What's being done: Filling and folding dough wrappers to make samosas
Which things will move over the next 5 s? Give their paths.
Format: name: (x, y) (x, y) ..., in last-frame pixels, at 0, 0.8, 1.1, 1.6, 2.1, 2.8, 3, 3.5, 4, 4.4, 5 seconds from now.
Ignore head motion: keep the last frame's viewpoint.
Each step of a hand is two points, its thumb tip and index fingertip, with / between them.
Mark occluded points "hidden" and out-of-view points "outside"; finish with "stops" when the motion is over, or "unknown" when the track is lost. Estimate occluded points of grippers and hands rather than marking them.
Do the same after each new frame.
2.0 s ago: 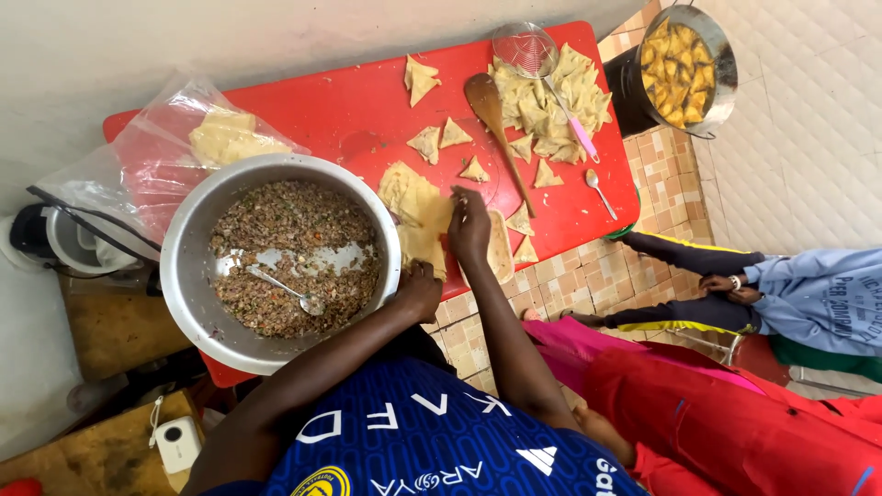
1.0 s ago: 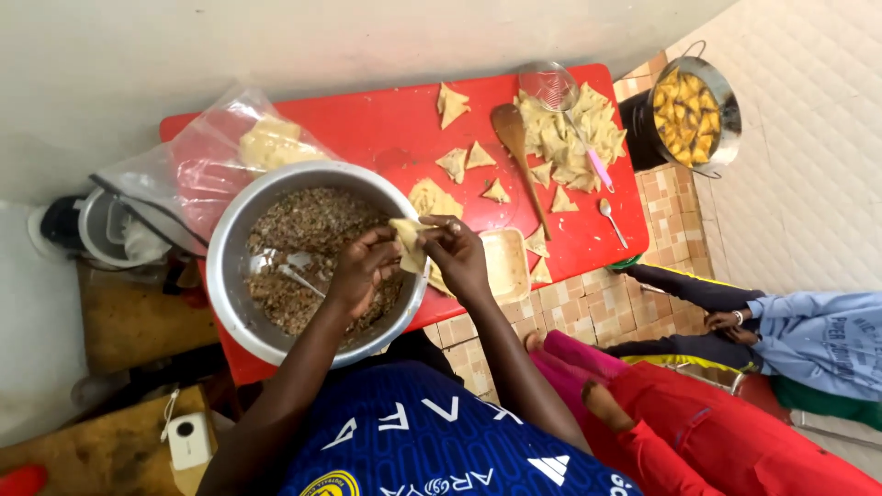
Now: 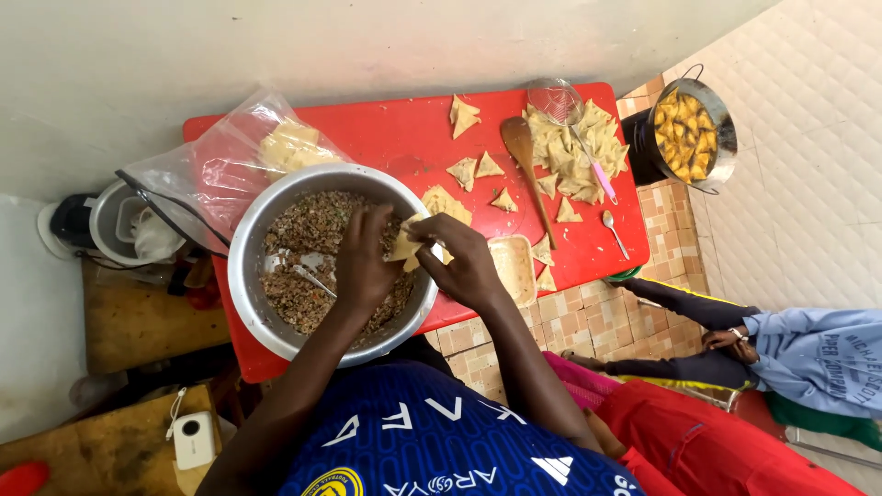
dough wrapper / samosa: (407, 242) (377, 273) (352, 275) (294, 278) (253, 286) (266, 271) (268, 272) (273, 268) (310, 277) (289, 292) (294, 282)
metal filling spoon: (317, 282) (317, 282) (317, 282) hidden hidden hidden (370, 326) (363, 320) (369, 244) (368, 249) (367, 257)
left hand: (404, 249)/(390, 206) (391, 283)/(377, 237) (379, 296)/(372, 250) (321, 317)/(297, 244) (279, 316)/(246, 257) (292, 305)/(251, 237) (294, 304)/(251, 236) (296, 300)/(256, 230) (336, 296)/(315, 251) (322, 306)/(293, 251) (320, 294)/(297, 246)
right hand: (417, 242)/(405, 232) (373, 241)/(369, 232) (345, 235)/(343, 214) (331, 276)/(337, 278) (385, 296)/(386, 294) (383, 317)/(379, 313) (390, 315)/(387, 310) (386, 313)/(387, 310) (374, 262)/(373, 263) (384, 318)/(387, 311) (383, 270)/(374, 261)

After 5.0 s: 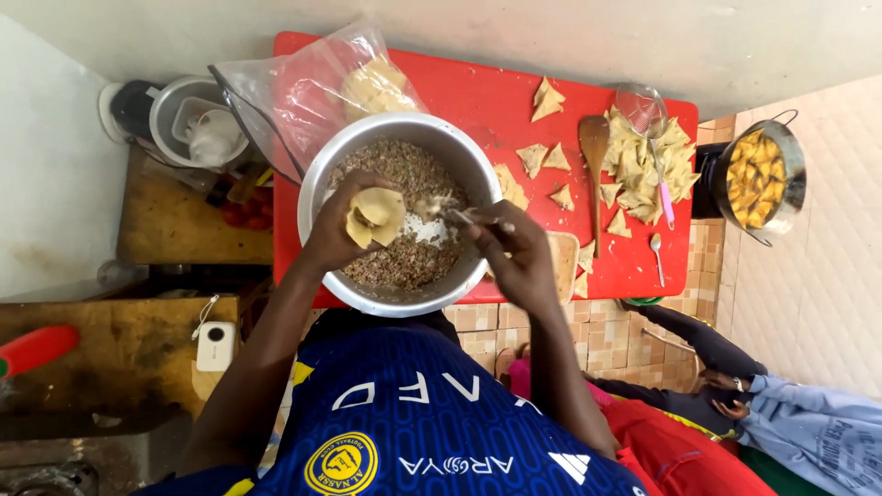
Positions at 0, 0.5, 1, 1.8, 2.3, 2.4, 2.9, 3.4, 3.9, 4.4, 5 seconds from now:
dough wrapper / samosa: (375, 218) (382, 224) (400, 237) (415, 230) (422, 232) (427, 229) (426, 235) (440, 230) (441, 206) (445, 209) (455, 228)
left hand: (396, 236)/(387, 183) (404, 246)/(394, 186) (409, 257)/(411, 161) (425, 247)/(438, 210) (429, 248)/(441, 217) (435, 249)/(448, 218) (440, 271)/(456, 224) (441, 277)/(450, 226) (460, 246)/(465, 201) (462, 242)/(472, 212) (479, 252)/(501, 199)
right hand: (471, 228)/(465, 217) (423, 258)/(429, 260) (411, 210)/(425, 199) (435, 208)/(439, 192) (449, 205)/(459, 177) (458, 193)/(477, 164) (448, 227)/(449, 211) (457, 208)/(473, 171) (482, 248)/(481, 185) (466, 260)/(459, 217) (463, 241)/(477, 207)

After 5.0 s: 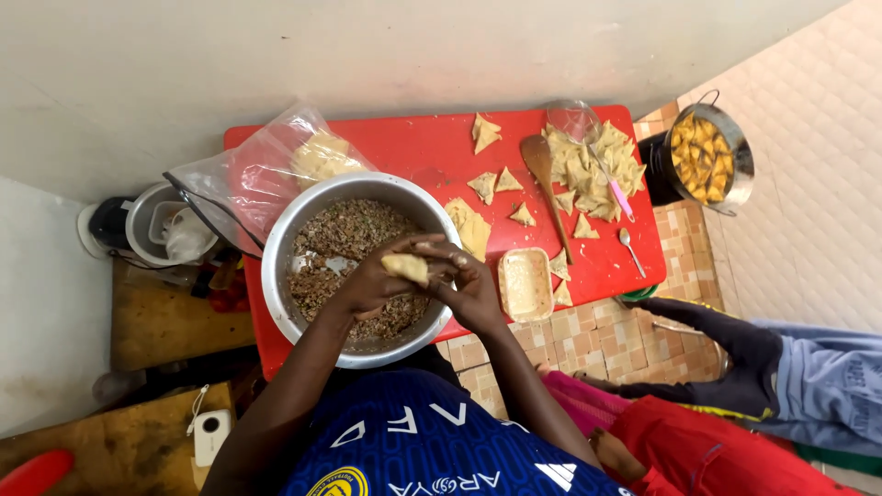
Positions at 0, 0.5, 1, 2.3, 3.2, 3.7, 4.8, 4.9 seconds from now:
dough wrapper / samosa: (405, 269) (434, 266) (442, 246) (471, 270) (493, 226) (478, 142) (486, 151) (486, 151)
left hand: (431, 287)/(441, 233) (434, 242)/(449, 212) (443, 245)/(441, 236) (468, 289)/(467, 253) (501, 234)/(492, 228) (485, 147)/(480, 152) (487, 197)/(475, 174) (487, 199)/(477, 176)
right hand: (416, 280)/(422, 245) (437, 274)/(449, 249) (528, 323)/(536, 309) (453, 306)/(474, 253) (516, 271)/(534, 252) (551, 292)/(555, 280) stops

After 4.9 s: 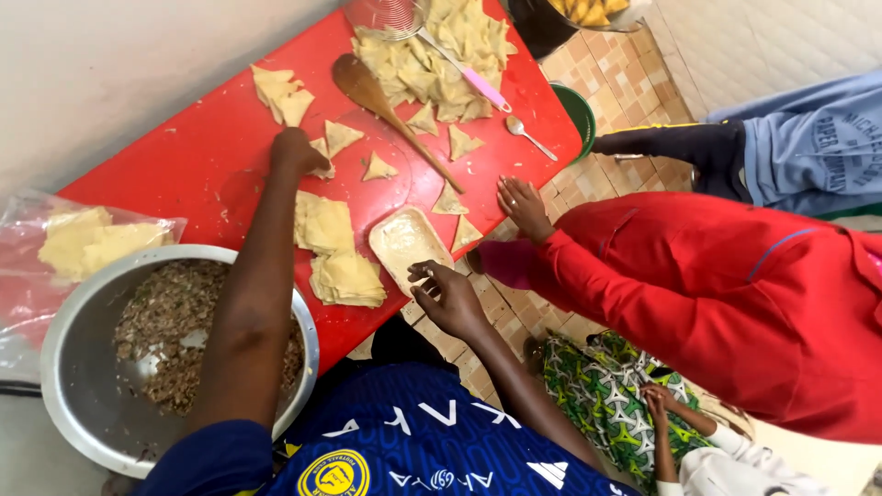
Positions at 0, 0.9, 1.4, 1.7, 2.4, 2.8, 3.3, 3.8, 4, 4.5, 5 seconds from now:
folded raw samosa: (320, 158) (417, 200) stops
dough wrapper / samosa: hidden hidden (337, 285) (334, 282) (244, 336) (235, 359) (199, 387) (203, 402) (214, 409) (215, 376) (184, 381)
left hand: (329, 169)/(306, 144) (374, 173)/(363, 145) (165, 338)/(149, 332) (236, 374)/(227, 364) (234, 341)/(219, 296) (233, 378)/(187, 338) (221, 424)/(181, 364) (183, 392)/(173, 349) (189, 396)/(168, 354) (207, 394)/(175, 348) (172, 384)/(155, 372)
right hand: (416, 290)/(414, 270) (413, 292)/(410, 271) (361, 299)/(354, 273) (352, 287)/(344, 272) (295, 339)/(300, 301) (252, 345)/(255, 314) (229, 359)/(232, 331) (221, 366)/(226, 332) (213, 375)/(230, 327) (236, 356)/(241, 323) (200, 362)/(202, 338)

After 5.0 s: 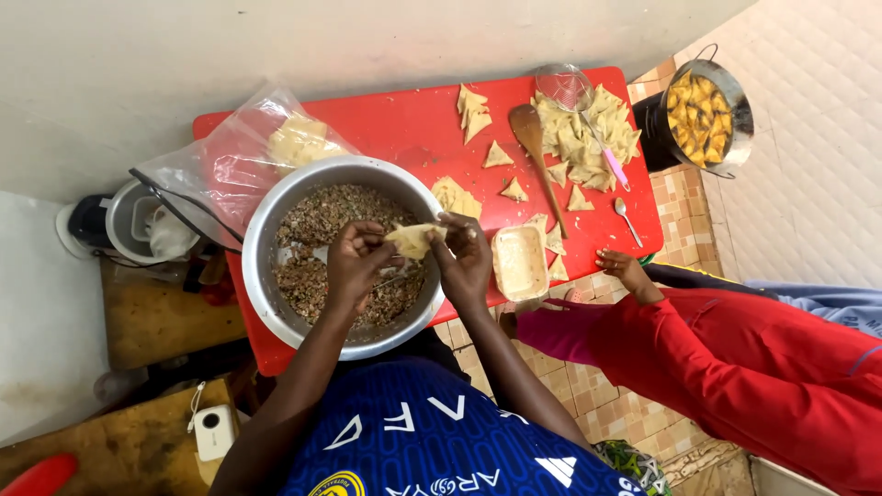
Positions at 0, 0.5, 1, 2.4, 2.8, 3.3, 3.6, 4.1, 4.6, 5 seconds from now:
metal filling spoon: hidden hidden hidden (383, 293) (351, 262) hidden hidden hidden (356, 302) (356, 302)
dough wrapper / samosa: (415, 240) (393, 228) (395, 256) (309, 257) (344, 254) (328, 267) (326, 261) (354, 255) (353, 231) (366, 233)
left hand: (394, 242)/(380, 230) (382, 231)/(369, 230) (415, 305)/(410, 220) (320, 286)/(301, 242) (350, 278)/(339, 243) (352, 284)/(330, 239) (357, 283)/(336, 229) (384, 278)/(383, 249) (381, 251)/(371, 233) (394, 256)/(393, 240)
right hand: (428, 233)/(442, 215) (408, 234)/(411, 221) (403, 223)/(403, 208) (408, 291)/(407, 287) (382, 271)/(385, 269) (388, 311)/(390, 308) (335, 266)/(337, 213) (359, 228)/(357, 213) (391, 259)/(378, 221) (401, 268)/(377, 214)

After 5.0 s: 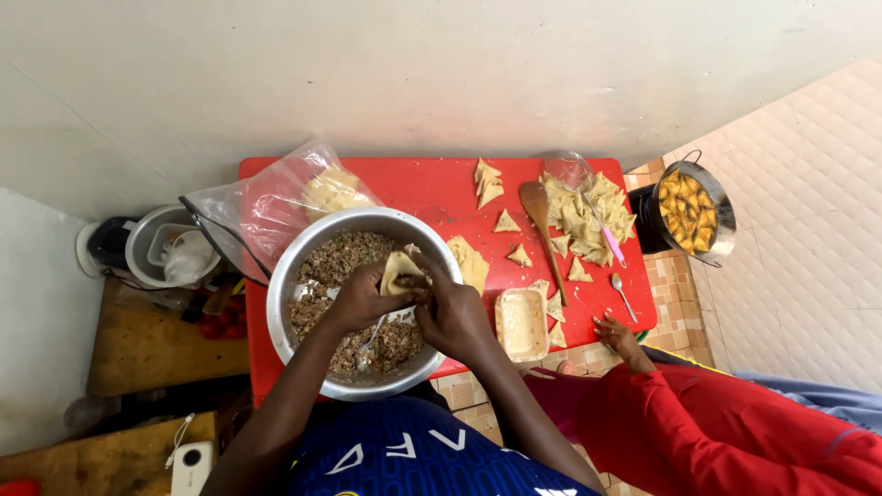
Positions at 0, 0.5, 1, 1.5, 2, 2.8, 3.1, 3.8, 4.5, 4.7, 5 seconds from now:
dough wrapper / samosa: (401, 274) (414, 279) (441, 290) (439, 275) (437, 270) (449, 283) (448, 273) (490, 215) (498, 205) stops
flat dough wrapper: hidden hidden hidden hidden hidden hidden hidden hidden (468, 271) (471, 271) (510, 233)
left hand: (420, 299)/(421, 284) (424, 292)/(413, 300) (440, 257)/(459, 243) (446, 273)/(442, 263) (449, 271)/(446, 261) (454, 289)/(453, 270) (441, 263)/(438, 254) (499, 214)/(488, 213) (485, 211)/(480, 204) (458, 250)/(457, 243) (480, 280)/(468, 264)
right hand: (428, 310)/(414, 259) (418, 286)/(428, 262) (448, 293)/(456, 269) (515, 364)/(524, 346) (499, 353)/(508, 346) (436, 312)/(458, 285) (444, 298)/(467, 303) (537, 314)/(554, 292) (473, 292)/(474, 272) (484, 282)/(481, 268) (505, 254)/(501, 242)

